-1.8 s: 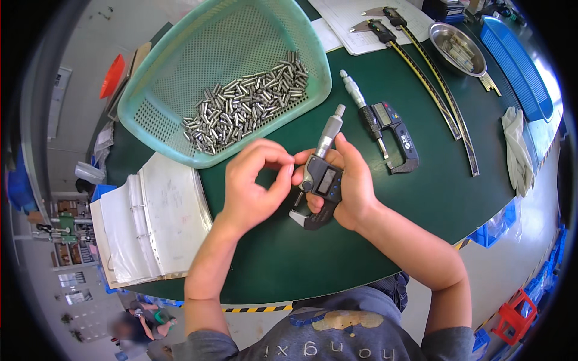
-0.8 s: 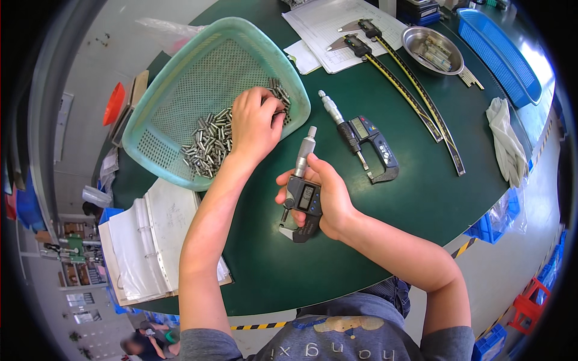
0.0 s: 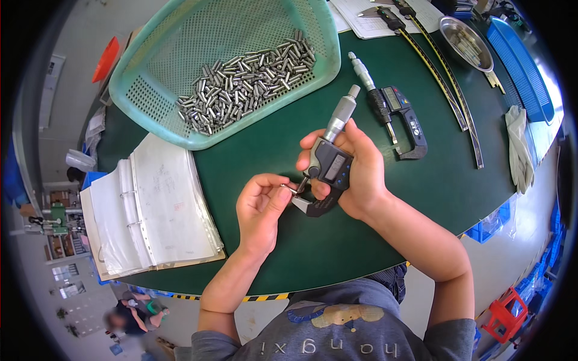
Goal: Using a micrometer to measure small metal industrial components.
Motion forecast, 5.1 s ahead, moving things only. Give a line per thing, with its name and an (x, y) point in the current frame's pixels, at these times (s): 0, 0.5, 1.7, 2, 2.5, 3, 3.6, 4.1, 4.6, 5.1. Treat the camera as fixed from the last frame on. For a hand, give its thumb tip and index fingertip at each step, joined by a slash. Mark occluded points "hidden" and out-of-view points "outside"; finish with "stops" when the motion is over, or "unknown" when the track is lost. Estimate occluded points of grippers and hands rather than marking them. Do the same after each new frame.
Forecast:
small steel pin: (289, 189) (294, 193) (299, 198) (301, 200) (302, 202) (300, 202) (297, 200) (298, 200) (295, 200) (287, 194)
left hand: (285, 189)/(284, 180) (290, 195)/(288, 184) (291, 198)/(291, 188) (293, 201)/(293, 191) (292, 199)/(291, 192) (291, 200)/(291, 190) (291, 200)/(291, 191) (293, 200)/(293, 191) (292, 200)/(292, 191) (285, 194)/(282, 182)
right hand: (352, 119)/(309, 144) (353, 113)/(311, 146) (351, 113)/(307, 149) (351, 114)/(308, 150) (347, 115)/(306, 151) (344, 115)/(307, 152) (345, 115)/(305, 152) (343, 115)/(304, 154) (340, 114)/(304, 156) (347, 114)/(304, 149)

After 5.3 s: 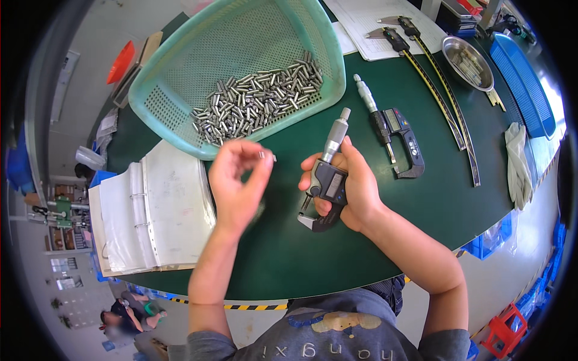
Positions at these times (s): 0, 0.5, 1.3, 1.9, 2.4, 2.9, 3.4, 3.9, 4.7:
small steel pin: hidden hidden (280, 181) (298, 214) (297, 213) (300, 215) stops
left hand: (268, 155)/(259, 149) (289, 84)/(285, 77) (279, 182)/(276, 173) (297, 214)/(294, 207) stops

